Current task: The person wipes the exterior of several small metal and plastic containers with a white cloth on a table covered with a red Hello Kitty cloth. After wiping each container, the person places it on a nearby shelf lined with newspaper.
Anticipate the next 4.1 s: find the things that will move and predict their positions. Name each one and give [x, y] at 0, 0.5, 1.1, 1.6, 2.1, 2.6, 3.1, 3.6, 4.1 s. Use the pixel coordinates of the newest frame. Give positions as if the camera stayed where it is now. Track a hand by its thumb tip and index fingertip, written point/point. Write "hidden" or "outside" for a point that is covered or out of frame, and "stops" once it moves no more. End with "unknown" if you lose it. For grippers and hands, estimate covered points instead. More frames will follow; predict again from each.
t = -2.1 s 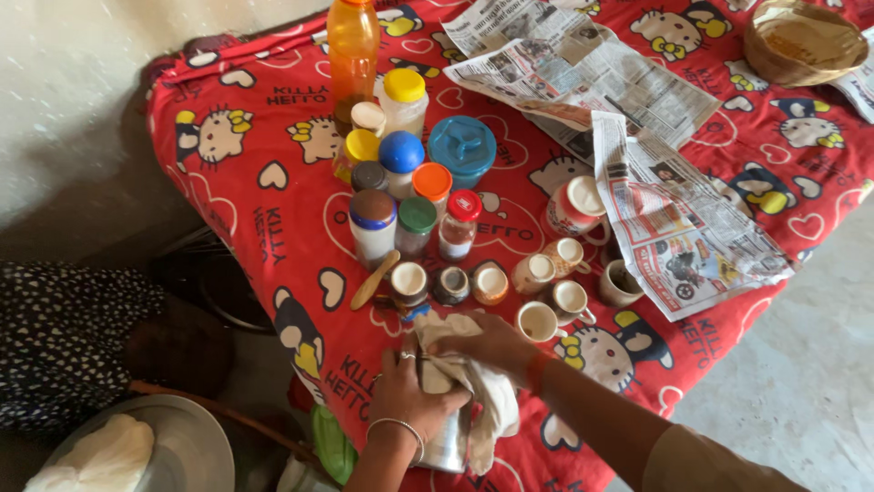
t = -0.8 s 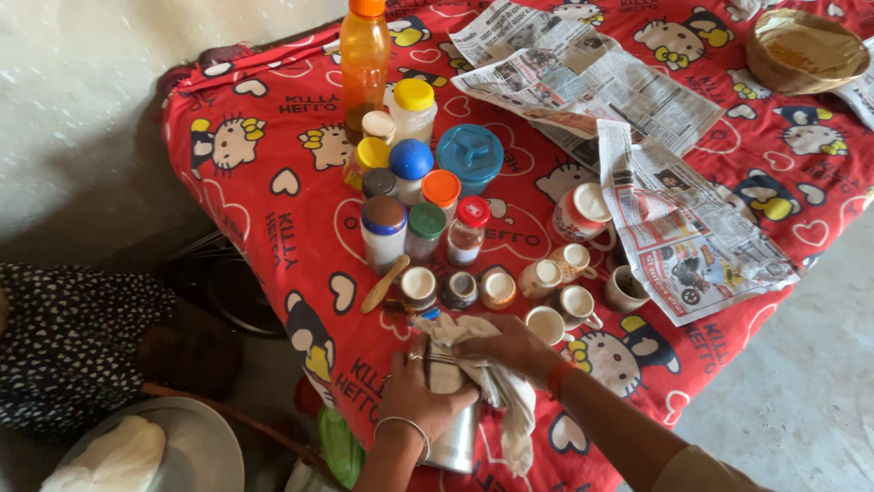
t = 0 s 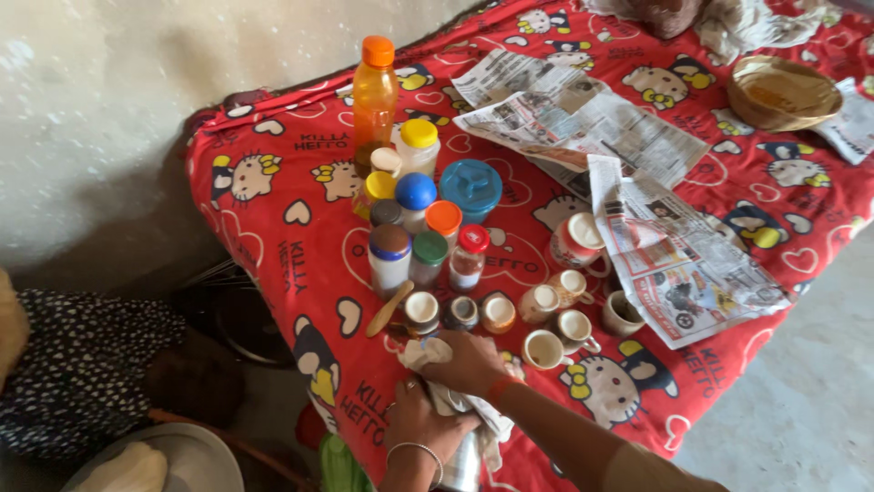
small steel canister: [456, 444] [468, 449] [453, 439] [465, 424] [479, 422] [476, 418] [473, 419] [478, 426] [480, 423]
white wiping cloth: [457, 391] [480, 398] [497, 417] [492, 400] [526, 416] [481, 401] [532, 453] [529, 461] [527, 467]
left hand: [481, 415]/[424, 380] [486, 427]/[435, 390] [480, 420]/[427, 382] [481, 421]/[447, 358] [515, 456]/[454, 371] [511, 437]/[467, 379] [505, 461]/[447, 382] [514, 470]/[457, 389] [509, 466]/[459, 385]
right hand: [422, 374]/[430, 351] [436, 372]/[445, 353] [472, 382]/[463, 374] [471, 403]/[474, 350] [521, 412]/[496, 367] [518, 452]/[479, 412] [507, 459]/[503, 395] [504, 464]/[501, 385] [496, 470]/[502, 377]

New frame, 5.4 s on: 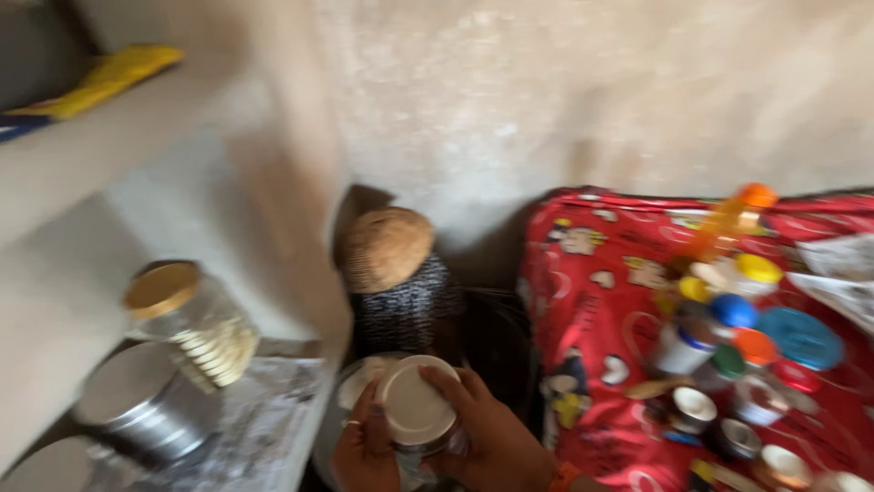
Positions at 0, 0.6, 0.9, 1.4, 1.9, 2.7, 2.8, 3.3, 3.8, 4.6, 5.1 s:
small steel canister: [421, 414] [242, 440] [228, 432] [231, 385] [243, 336] [248, 330] [248, 330] [248, 330] [248, 330] hidden hidden
left hand: [377, 398]/[378, 385] [171, 452]/[197, 426] [204, 478]/[205, 468] [260, 480]/[228, 463] [259, 476]/[225, 459] [251, 469]/[207, 460] [251, 463]/[204, 459] [364, 429]/[329, 400] [508, 393]/[480, 351] [791, 397]/[791, 347] [786, 385]/[787, 349]
right hand: [430, 470]/[426, 365] [245, 479]/[234, 389] [243, 449]/[198, 414] [238, 415]/[190, 390] [249, 362]/[207, 334] [265, 372]/[208, 333] [275, 384]/[217, 347] [389, 420]/[338, 393] [532, 410]/[496, 354] [825, 411]/[836, 340] outside

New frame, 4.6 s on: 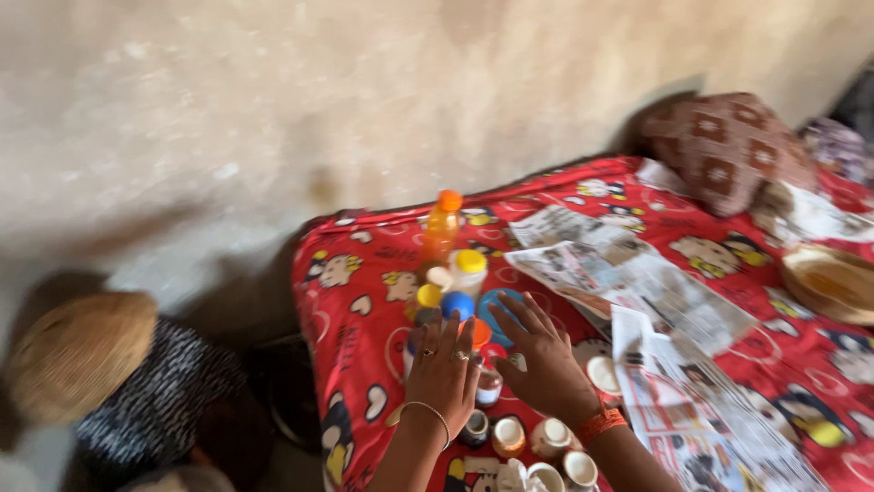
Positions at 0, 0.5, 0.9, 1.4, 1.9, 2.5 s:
teal plastic lidded container: [501, 316] [501, 316] [501, 316] [495, 306] [510, 300] [517, 409]
left hand: [475, 361]/[466, 318] [480, 348]/[476, 316] [465, 350]/[464, 317] [467, 351]/[477, 319] [450, 341]/[459, 305] [515, 486]/[493, 363]
right hand: [494, 364]/[486, 303] [537, 345]/[540, 296] [521, 334]/[519, 310] [488, 344]/[485, 282] [498, 333]/[503, 272] [506, 458]/[515, 349]

